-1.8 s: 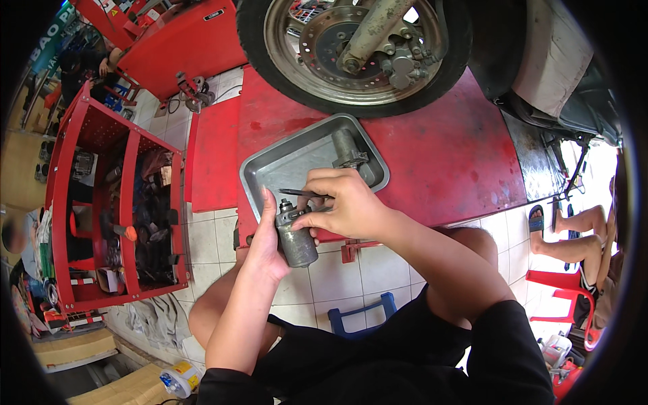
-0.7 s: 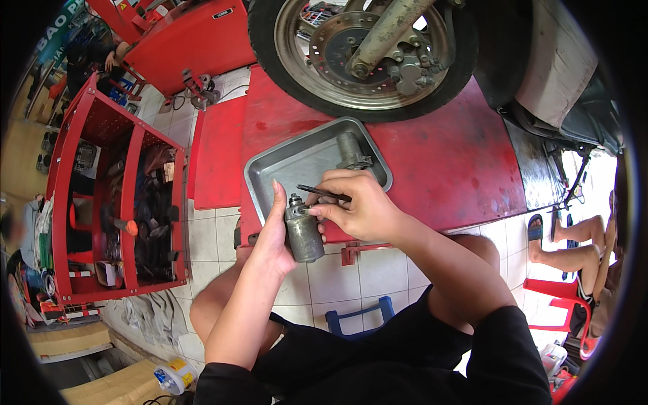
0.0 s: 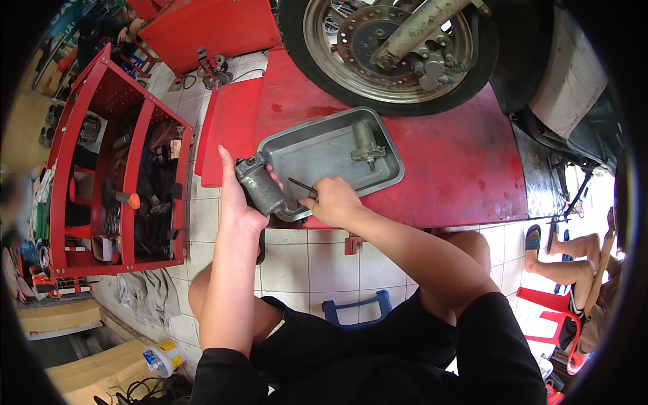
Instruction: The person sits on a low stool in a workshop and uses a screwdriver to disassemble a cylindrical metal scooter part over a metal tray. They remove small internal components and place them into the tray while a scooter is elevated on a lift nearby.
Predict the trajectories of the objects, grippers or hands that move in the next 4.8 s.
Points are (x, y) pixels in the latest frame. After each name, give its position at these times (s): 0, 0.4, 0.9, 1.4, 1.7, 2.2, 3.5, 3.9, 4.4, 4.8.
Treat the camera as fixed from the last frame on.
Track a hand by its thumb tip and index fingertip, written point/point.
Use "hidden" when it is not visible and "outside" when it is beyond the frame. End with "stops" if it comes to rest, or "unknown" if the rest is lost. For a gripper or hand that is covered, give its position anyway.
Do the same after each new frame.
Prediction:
cylindrical metal motor housing: (264, 192) (260, 193) (251, 189) (258, 187) stops
thin black screwdriver: (309, 189) (306, 179) (339, 204) (354, 183) (316, 203) (313, 204) (320, 202) (324, 198) stops
gray metal motor end cap: (250, 166) (245, 167) (235, 163) (242, 160) (243, 160) (243, 161) stops
left hand: (216, 148)/(259, 159) (210, 149)/(254, 160) (199, 146)/(244, 154) (205, 145)/(249, 153) (207, 145)/(251, 154) (206, 146)/(251, 155) (210, 145)/(253, 155) stops
right hand: (305, 204)/(317, 200) (306, 193)/(315, 186) (336, 207)/(347, 205) (342, 190)/(343, 191) (314, 206)/(311, 201) (311, 210)/(310, 204) (321, 206)/(319, 203) (322, 201)/(321, 200) stops

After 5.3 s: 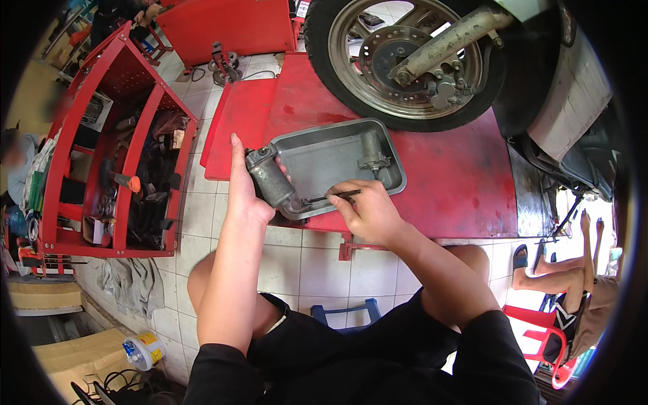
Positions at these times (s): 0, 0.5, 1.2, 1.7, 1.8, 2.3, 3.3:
cylindrical metal motor housing: (272, 183) (273, 183) (277, 180) (329, 181) (341, 190) (355, 202) (260, 165)
thin black screwdriver: (334, 195) (345, 187) (375, 199) (389, 173) (394, 171) (378, 169) (387, 157)
gray metal motor end cap: (261, 157) (262, 157) (269, 155) (341, 170) (355, 185) (373, 197) (356, 182)
left hand: (229, 135)/(271, 151) (230, 135)/(271, 152) (237, 131)/(277, 147) (356, 191)/(342, 166) (357, 202)/(347, 171) (362, 216)/(358, 173) (284, 152)/(274, 149)
right hand: (337, 199)/(334, 198) (347, 187)/(346, 188) (358, 199)/(362, 213) (378, 206)/(380, 190) (373, 216)/(385, 186) (360, 224)/(376, 195) (340, 196)/(363, 171)

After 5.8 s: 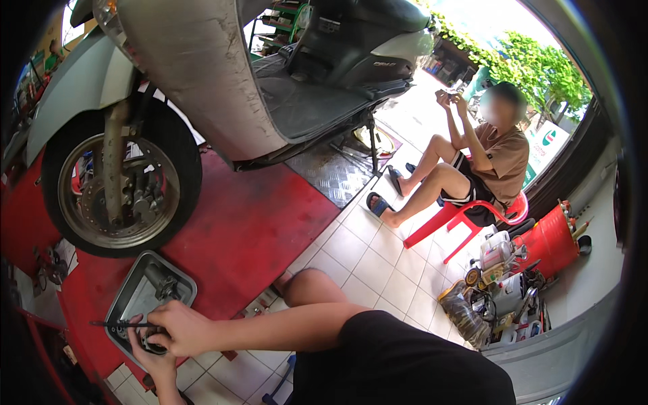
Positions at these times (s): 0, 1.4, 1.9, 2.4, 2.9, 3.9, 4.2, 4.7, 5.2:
cylindrical metal motor housing: (152, 339) (167, 341) (161, 344) (161, 342) (160, 341) (162, 356) (153, 371) (125, 355) (104, 356)
thin black screwdriver: (132, 325) (158, 332) (153, 328) (149, 324) (155, 319) (161, 362) (183, 270) (169, 301) (136, 303)
copper-wound motor armature: hidden (172, 336) (167, 341) (164, 338) (164, 337) (166, 354) (167, 287) (180, 326) (149, 332)
left hand: (172, 332)/(137, 314) (177, 342)/(163, 332) (174, 346)/(158, 331) (171, 341)/(160, 336) (170, 339)/(160, 337) (183, 360)/(169, 347) (172, 375)/(163, 365) (136, 361)/(122, 355) (114, 360)/(105, 356)
right hand: (156, 343)/(159, 331) (165, 338)/(174, 334) (163, 336)/(177, 333) (158, 342)/(179, 333) (151, 338)/(178, 338) (166, 361)/(175, 347) (177, 270)/(184, 281) (168, 314)/(187, 314) (142, 314)/(157, 318)

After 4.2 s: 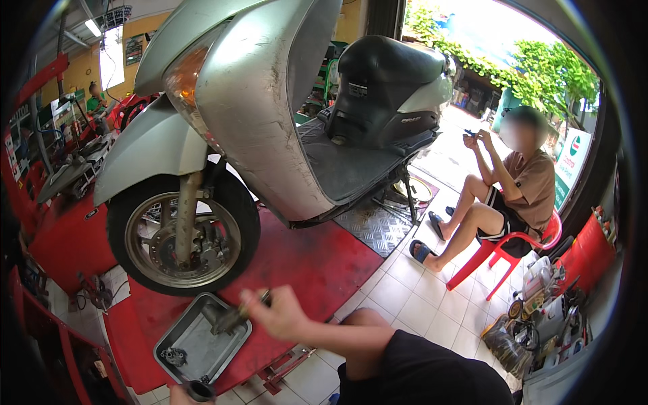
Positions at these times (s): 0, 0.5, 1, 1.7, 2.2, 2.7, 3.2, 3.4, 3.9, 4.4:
cylindrical metal motor housing: (199, 391) (174, 375) (151, 373) (149, 373) (180, 365) (211, 368) (220, 370) stops
thin black screwdriver: (248, 307) (228, 333) (190, 334) (240, 299) (305, 248) (241, 286) (277, 257) (331, 238) (254, 299) (202, 335)
copper-wound motor armature: (231, 320) (225, 360) (193, 366) stops
left hand: (218, 396)/(211, 387) (183, 381)/(170, 374) (161, 377)/(151, 373) (162, 375)/(151, 370) (189, 370)/(177, 364) (224, 367)/(207, 367) (231, 370)/(211, 362) (229, 372)/(210, 367) (233, 379)/(207, 352) (239, 378)/(215, 366)
right hand: (244, 306)/(247, 316) (226, 344)/(243, 346) (195, 345)/(209, 349) (185, 347)/(197, 348) (280, 236)/(277, 255) (228, 295)/(227, 300) (276, 269)/(267, 255) (310, 252)/(299, 232) (240, 320)/(238, 314) (226, 344)/(220, 336)

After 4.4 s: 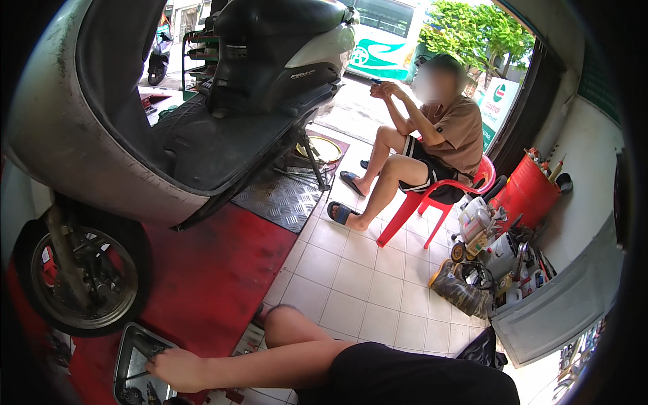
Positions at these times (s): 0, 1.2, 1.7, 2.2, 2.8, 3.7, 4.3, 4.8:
cylindrical metal motor housing: (176, 402) outside outside outside outside outside outside outside
thin black screwdriver: (140, 375) (178, 378) (174, 393) (169, 396) (164, 398) (163, 398) (169, 397) (171, 393)
left hand: outside/(169, 400) outside outside outside outside outside outside outside
right hand: (164, 376)/(156, 370) (198, 374)/(201, 365) (197, 390)/(190, 385) (201, 400)/(199, 395) (183, 399)/(186, 398) (182, 399)/(184, 398) (191, 399)/(190, 397) (194, 386)/(188, 382)

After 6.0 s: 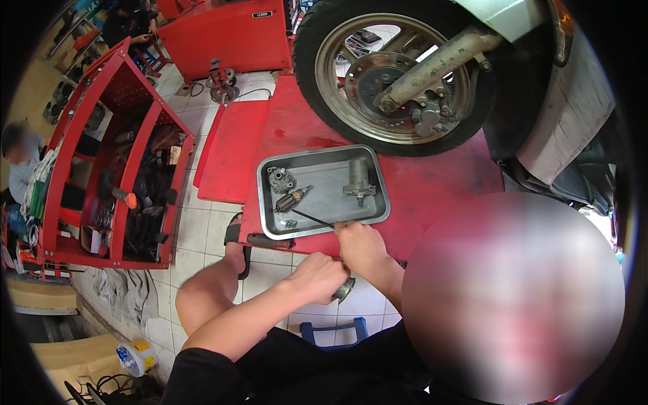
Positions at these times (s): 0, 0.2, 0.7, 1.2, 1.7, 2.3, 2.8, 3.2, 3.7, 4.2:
cylindrical metal motor housing: (342, 289) (344, 286) (326, 278) (330, 273) (333, 259) (276, 207) (274, 191) (295, 188) (306, 156) hidden
thin black screwdriver: (318, 221) (324, 215) (314, 215) (330, 204) (352, 199) (350, 219) (340, 237) (384, 201) (422, 170) (412, 164)
left hand: (324, 289)/(338, 278) (326, 287)/(339, 274) (321, 278)/(328, 264) (326, 276)/(333, 263) (328, 272)/(333, 251) (286, 187)/(281, 176) (294, 181)/(286, 174) (301, 176)/(303, 178) (306, 168)/(294, 143) (308, 189)/(296, 173)
right hand: (346, 238)/(345, 232) (349, 241)/(349, 234) (331, 237)/(329, 234) (348, 232)/(347, 223) (371, 227)/(371, 220) (362, 240)/(349, 243) (349, 260)/(337, 268) (390, 227)/(374, 233) (422, 206)/(404, 209) (414, 204)/(396, 204)

